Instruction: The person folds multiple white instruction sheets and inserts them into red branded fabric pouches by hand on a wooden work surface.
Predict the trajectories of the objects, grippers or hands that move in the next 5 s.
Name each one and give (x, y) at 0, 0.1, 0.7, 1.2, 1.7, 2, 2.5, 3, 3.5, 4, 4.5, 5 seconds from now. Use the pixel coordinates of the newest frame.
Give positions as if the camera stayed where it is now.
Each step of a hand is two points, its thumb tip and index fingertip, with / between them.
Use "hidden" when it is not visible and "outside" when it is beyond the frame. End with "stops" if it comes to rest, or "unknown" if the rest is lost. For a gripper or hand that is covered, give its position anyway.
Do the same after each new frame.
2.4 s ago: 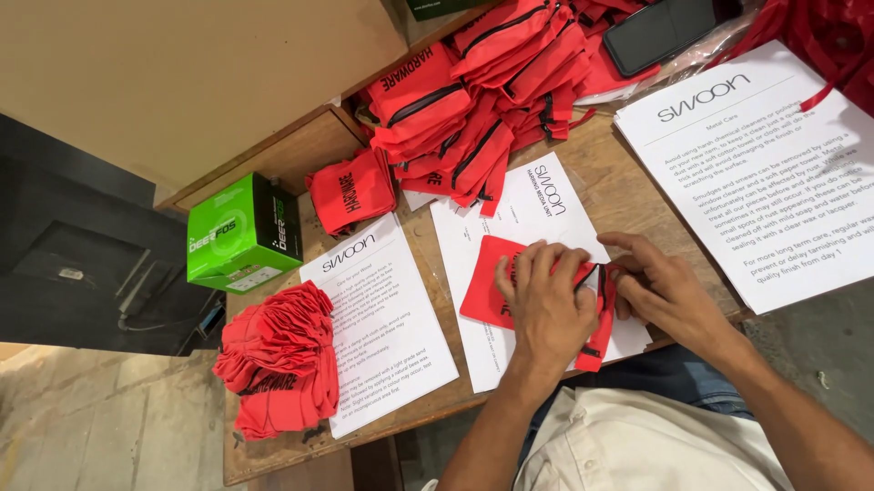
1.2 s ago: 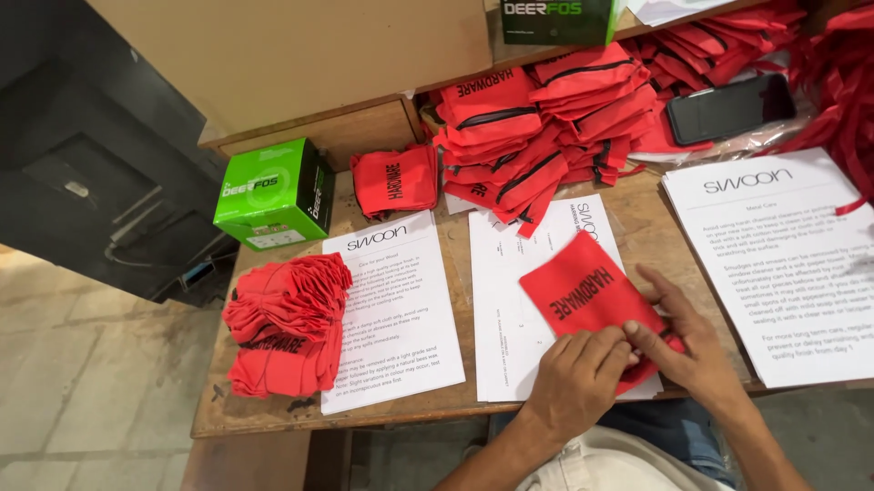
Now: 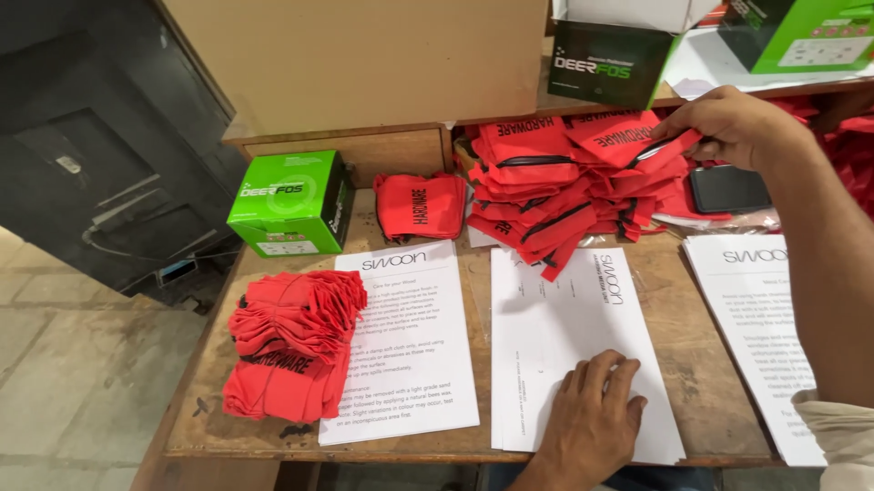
red HARDWARE zip pouch: (628, 142) (624, 140) (629, 129) (663, 126) stops
Swoon wood care sheet: (400, 338) (400, 338) (400, 338) (400, 338) (400, 338) (400, 338) (400, 338) (400, 338) (400, 338) (400, 338) (409, 339) (428, 341)
left hand: (642, 407)/(633, 363) (643, 409)/(636, 365) (647, 411)/(639, 370) (643, 401)/(638, 368) (629, 394)/(630, 372) (505, 413)/(494, 360) (468, 426)/(452, 382) (539, 479)/(524, 432) (483, 413)/(469, 368) (496, 424)/(467, 366) (455, 404)/(441, 377) (507, 409)/(500, 386)
right hand: (668, 127)/(664, 135) (661, 124)/(659, 129) (657, 121)/(655, 113) (739, 168)/(724, 165) outside/(715, 411) (646, 486)/(631, 403) outside/(601, 439) (613, 460)/(603, 418) (613, 462)/(605, 421) (615, 462)/(604, 421) (619, 468)/(608, 420) (617, 480)/(600, 414)

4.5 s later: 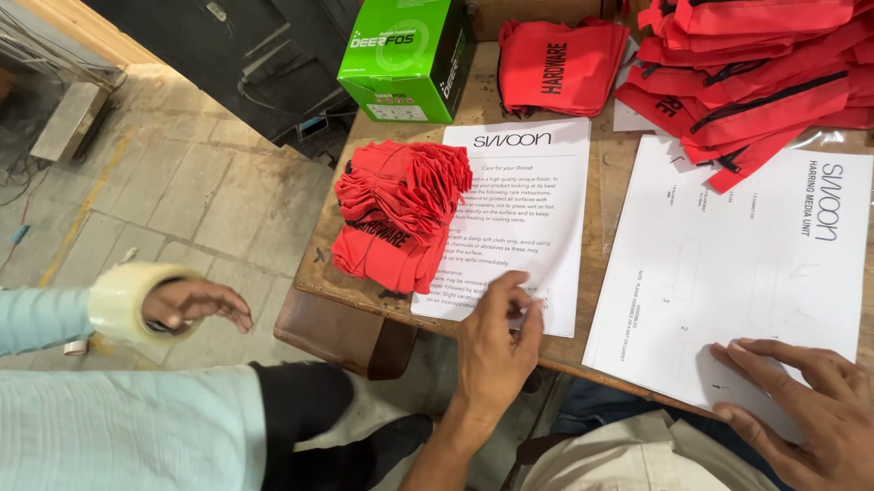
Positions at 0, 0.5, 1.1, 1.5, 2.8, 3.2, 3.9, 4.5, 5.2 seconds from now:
Swoon media unit instruction sheet: (735, 280) (735, 280) (735, 280) (735, 280) (770, 263) (826, 264) (724, 255) (706, 270) (692, 270)
Swoon wood care sheet: (508, 222) (530, 228) (527, 227) (534, 231) (529, 208) (589, 251) (569, 300) hidden hidden
left hand: (543, 310)/(532, 279) (604, 329)/(601, 304) (599, 319)/(606, 291) (608, 316)/(612, 293) (550, 315)/(561, 286) (588, 347)/(613, 326) (719, 398)/(718, 395) (675, 373)/(720, 365) (663, 370)/(707, 360)
right hand: (726, 411)/(732, 359) (720, 426)/(726, 356) (828, 410)/outside (846, 441)/outside outside outside (793, 401)/(773, 341) outside outside

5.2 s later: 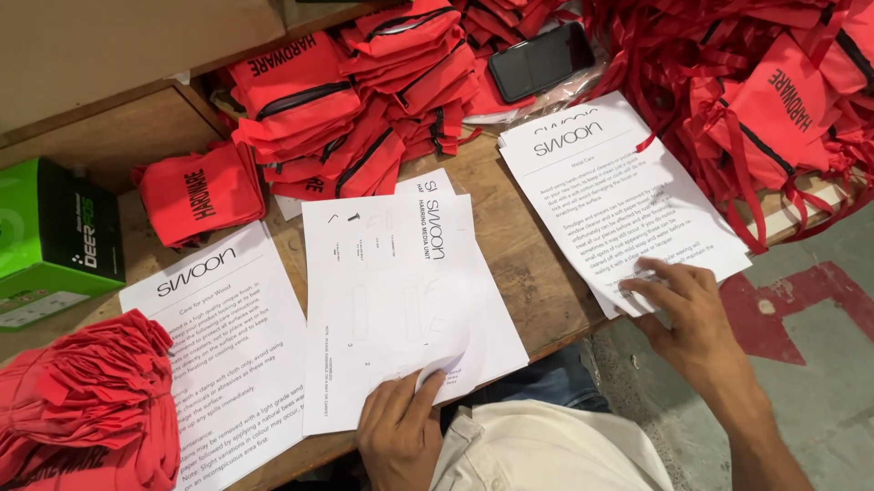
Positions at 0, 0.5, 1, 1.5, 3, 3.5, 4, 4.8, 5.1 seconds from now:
Swoon media unit instruction sheet: (393, 311) (338, 312) (373, 320) (388, 326) (440, 289) (419, 268) (429, 261) (406, 316) (405, 318)
Swoon metal care sheet: (621, 207) (499, 269) (488, 270) (491, 264) hidden hidden hidden hidden hidden
left hand: (420, 402)/(434, 373) (332, 428)/(307, 416) (459, 378)/(457, 339) (468, 381)/(459, 345) (301, 373)/(267, 333) (279, 368)/(237, 342) (276, 402)/(270, 375) (257, 343)/(250, 332) (255, 342)/(237, 322)
right hand: (641, 317)/(625, 284) (526, 385)/(492, 361) (527, 352)/(515, 309) (548, 298)/(550, 262) unknown

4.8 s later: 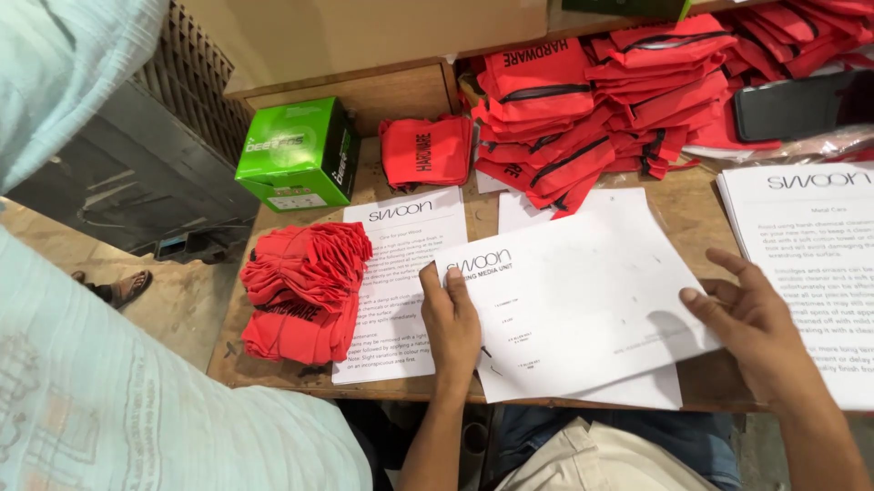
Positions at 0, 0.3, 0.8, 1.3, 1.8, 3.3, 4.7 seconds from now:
Swoon media unit instruction sheet: (574, 303) (571, 304) (612, 288) (617, 295) (569, 320) (618, 279) (585, 334)
left hand: (453, 269)/(445, 261) (451, 268)/(439, 249) (485, 276)/(464, 252) (502, 280)/(472, 244) (507, 285)/(488, 253) (530, 295)/(536, 277) (507, 275)/(510, 262)
right hand: (695, 295)/(711, 251) (688, 316)/(711, 269) (705, 318)/(719, 284) (718, 312)/(710, 290) (625, 384)/(591, 347) (626, 308)/(634, 260) (565, 321)/(563, 270)

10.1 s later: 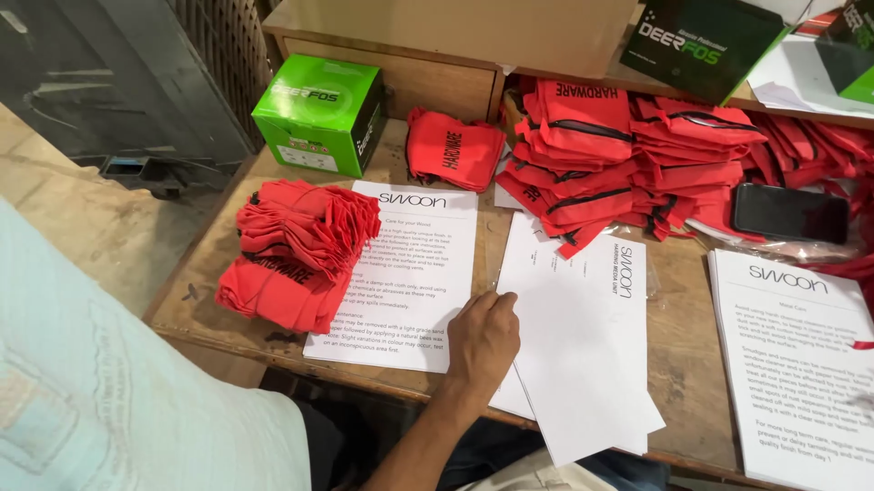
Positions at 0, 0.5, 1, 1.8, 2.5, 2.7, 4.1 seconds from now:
Swoon media unit instruction sheet: (580, 355) (579, 357) (576, 356) (569, 357) (575, 346) (593, 365) (540, 311)
left hand: (505, 311)/(510, 295) (504, 313)/(508, 297) (500, 310)/(506, 294) (503, 309)/(507, 295) (506, 296)/(511, 281) (532, 290)/(530, 279) (541, 389)/(531, 371)

